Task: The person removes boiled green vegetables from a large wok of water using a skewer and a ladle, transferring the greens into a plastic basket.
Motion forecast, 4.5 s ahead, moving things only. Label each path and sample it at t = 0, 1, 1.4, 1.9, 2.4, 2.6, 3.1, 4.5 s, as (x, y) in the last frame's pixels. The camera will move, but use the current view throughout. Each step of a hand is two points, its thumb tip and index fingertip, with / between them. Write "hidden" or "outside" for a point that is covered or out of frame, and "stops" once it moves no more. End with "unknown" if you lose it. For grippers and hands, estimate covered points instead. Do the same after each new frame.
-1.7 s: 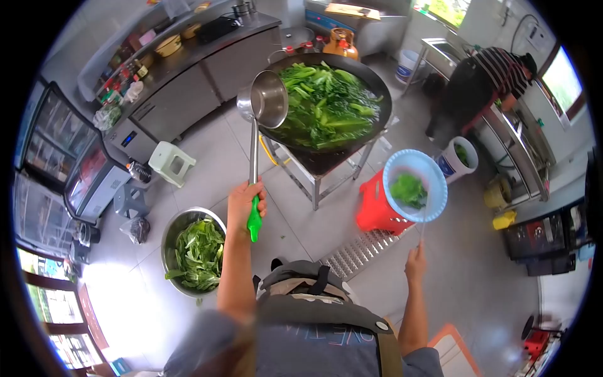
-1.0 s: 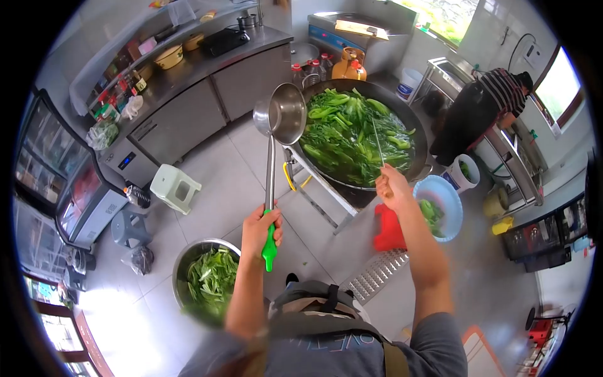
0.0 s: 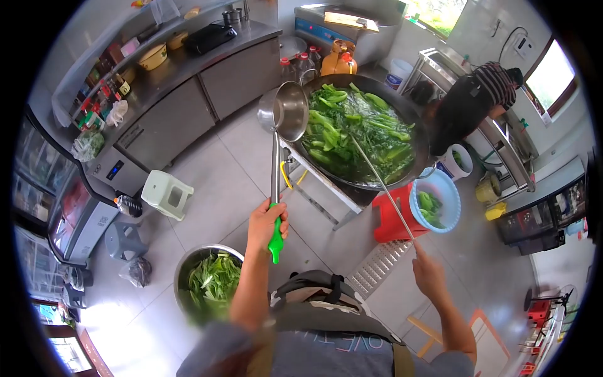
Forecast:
steel ladle with green handle: (276, 147) (274, 139) (287, 137) (296, 140) (301, 144) (297, 144) (300, 144) (296, 134)
long metal skewer with wooden handle: (383, 188) (355, 117) (376, 137) (385, 111) (405, 147) (406, 155) (406, 165) (370, 176)
left hand: (284, 205)/(283, 198) (284, 200)/(283, 191) (291, 198)/(290, 191) (300, 201)/(300, 196) (305, 206)/(304, 199) (299, 207)/(298, 199) (302, 202)/(301, 195) (301, 188)/(297, 191)
right hand: (416, 263)/(416, 242) (373, 149)/(371, 136) (400, 165)/(397, 154) (400, 156)/(404, 144) (427, 179)/(423, 172) (430, 184)/(425, 176) (412, 196)/(412, 196) (373, 232)/(377, 226)

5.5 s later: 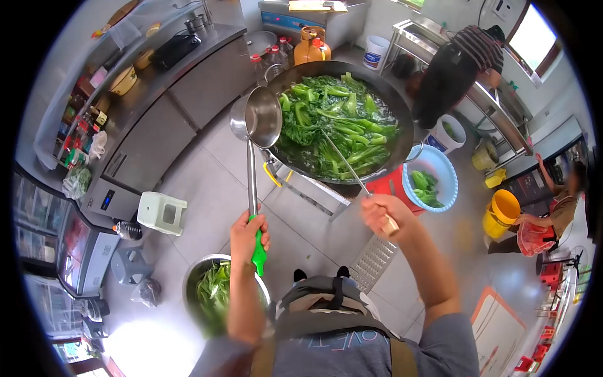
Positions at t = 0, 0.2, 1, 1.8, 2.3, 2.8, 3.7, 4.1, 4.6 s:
steel ladle with green handle: (251, 155) (260, 158) (323, 170) (308, 164) (293, 154) (275, 169) (306, 208) (354, 217) (383, 220)
long metal skewer with wooden handle: (351, 171) (369, 173) (406, 196) (391, 184) (385, 165) (426, 175) (472, 194) (540, 204) (501, 218)
bunch of boiled greens: hidden hidden (347, 117) (336, 117) (327, 112) (354, 94) (370, 104) (436, 73) (455, 152)
left hand: (262, 217)/(261, 207) (274, 220)/(272, 210) (348, 230)/(341, 230) (322, 213)/(316, 216) (322, 199)/(315, 204) (304, 219)/(298, 223) (335, 256)/(330, 260) (373, 260)/(368, 262) (389, 270)/(386, 270)
right hand: (366, 201)/(378, 205) (393, 210)/(399, 214) (418, 247)/(420, 248) (411, 239)/(417, 240) (410, 202)/(415, 202) (450, 231)/(453, 234) (490, 240)/(492, 243) (545, 254)/(542, 254) (503, 238)/(505, 242)

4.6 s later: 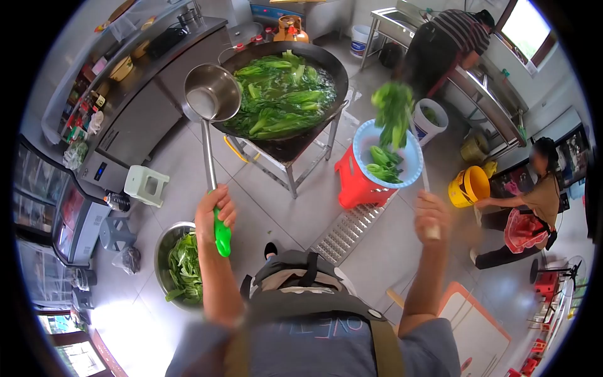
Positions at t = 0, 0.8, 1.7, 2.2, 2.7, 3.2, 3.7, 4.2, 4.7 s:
steel ladle with green handle: (206, 136) (201, 140) (194, 130) (144, 123) (137, 118) (139, 117) (149, 125) (176, 132) (171, 130)
long metal skewer with wooden handle: (422, 165) (381, 195) (395, 126) (288, 116) (213, 124) (204, 107) (243, 96) (294, 87) (296, 49)
bunch of boiled greens: (393, 111) (379, 155) stops
bunch of boiled greens: hidden hidden hidden hidden hidden (174, 79) (206, 76) (244, 59) (246, 32)
left hand: (221, 189)/(222, 191) (217, 198)/(218, 203) (216, 184)/(214, 187) (158, 168)/(158, 170) (143, 157)/(144, 159) (143, 159)/(144, 160) (163, 175)/(164, 174) (193, 189)/(194, 188) (190, 184)/(189, 186)
right hand: (429, 194)/(433, 199) (375, 228)/(375, 231) (395, 200)/(395, 200) (311, 158)/(319, 159) (214, 144)/(218, 142) (217, 121)/(211, 122) (271, 123)/(260, 125) (342, 118)/(328, 119) (358, 87)/(336, 87)

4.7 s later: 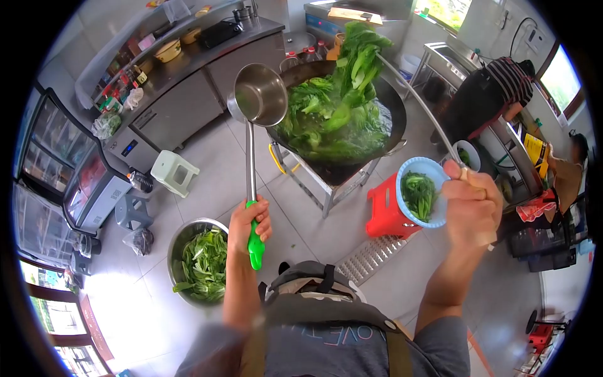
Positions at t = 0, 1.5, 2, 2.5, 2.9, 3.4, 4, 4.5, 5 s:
steel ladle with green handle: (250, 139) (303, 154) (292, 154) (299, 146) (286, 144) (300, 143) (299, 144) (314, 141) (283, 133)
long metal skewer with wooden handle: (432, 118) (479, 201) (441, 235) (450, 250) (449, 248) (436, 201) (441, 240) (454, 239) (422, 174)
bunch of boiled greens: (359, 64) (470, 153) (436, 190) (436, 193) (436, 193) (429, 190) (421, 195) stops
left hand: (262, 202)/(260, 204) (301, 220)/(297, 222) (295, 218)/(291, 219) (298, 209)/(295, 211) (287, 207)/(284, 209) (296, 204)/(294, 208) (296, 207)/(295, 209) (309, 201)/(306, 202) (291, 195)/(287, 196)
right hand: (471, 172)/(462, 171) (481, 241)/(474, 238) (432, 270)/(435, 268) (448, 280)/(451, 275) (454, 273)/(456, 266) (438, 243)/(443, 230) (433, 279)/(439, 269) (437, 283)/(448, 272) (441, 244)/(445, 225)

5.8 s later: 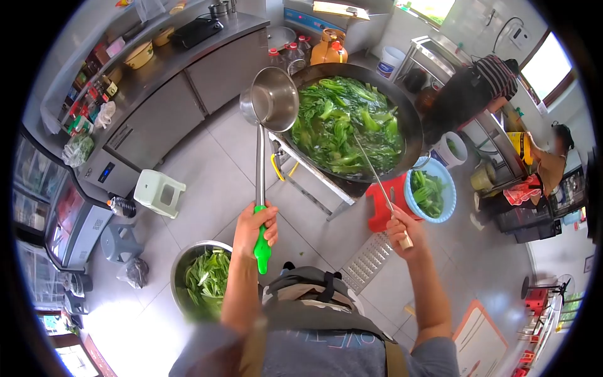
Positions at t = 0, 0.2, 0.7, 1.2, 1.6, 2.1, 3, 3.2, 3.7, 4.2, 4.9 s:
steel ladle with green handle: (261, 141) (263, 142) (298, 150) (350, 159) (362, 167) (330, 152) (280, 112) (298, 102) (319, 112) (334, 130) (348, 132)
long metal skewer with wooden handle: (374, 174) (379, 171) (420, 177) (485, 210) (449, 222) (451, 169) (377, 160) (384, 166) (357, 154) (370, 171) (388, 166)
small clump of boiled greens: hidden (367, 123) (373, 105) (455, 126) (431, 190) stops
bunch of boiled greens: hidden hidden hidden hidden hidden hidden hidden hidden (352, 116) (358, 129) (369, 130)
left hand: (273, 209)/(268, 210) (276, 211)/(271, 210) (312, 220)/(304, 219) (352, 225)/(345, 223) (362, 233)/(355, 232) (338, 221)/(331, 221) (285, 164)/(278, 162) (300, 142)/(291, 144) (319, 148)/(319, 149) (329, 173)/(320, 169) (337, 174)/(332, 168)
right hand: (398, 212)/(392, 202) (402, 224)/(394, 208) (439, 239)/(431, 220) (479, 271)/(478, 254) (438, 256)/(445, 246) (450, 225)/(456, 211) (378, 190)/(384, 196) (384, 194)/(388, 199) (347, 176)/(353, 180) (378, 188)/(381, 196) (387, 173)/(395, 183)

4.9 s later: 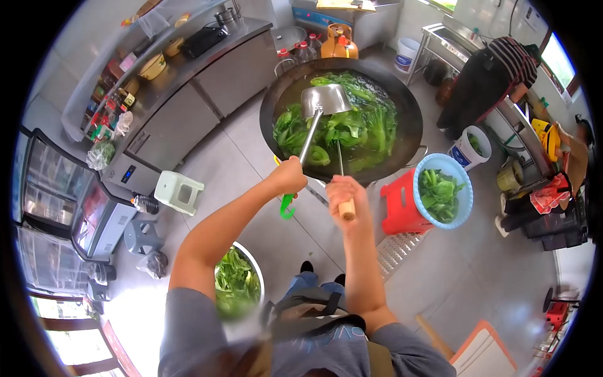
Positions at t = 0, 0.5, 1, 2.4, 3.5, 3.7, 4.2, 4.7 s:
steel ladle with green handle: (311, 132) (296, 128) (284, 120) (288, 161) (338, 166) (336, 162) (337, 180) (276, 145)
long metal skewer with wooden handle: (341, 168) (322, 191) (330, 192) (455, 239) (456, 239) (468, 240) (484, 229) (442, 143)
bunch of boiled greens: (341, 127) (344, 120) (350, 101) (382, 101) (445, 195) stops
left hand: (298, 177)/(296, 171) (275, 188)/(269, 180) (266, 190)/(262, 181) (296, 236)/(287, 234) (331, 233)/(323, 232) (329, 234)/(321, 233) (332, 247)/(323, 246) (280, 193)/(274, 194)
right hand: (340, 176)/(350, 186) (332, 207)/(338, 218) (339, 214)/(348, 227) (461, 277)/(462, 284) (445, 270)/(445, 271) (460, 278)/(463, 274) (480, 263)/(475, 257) (457, 200)/(454, 192)

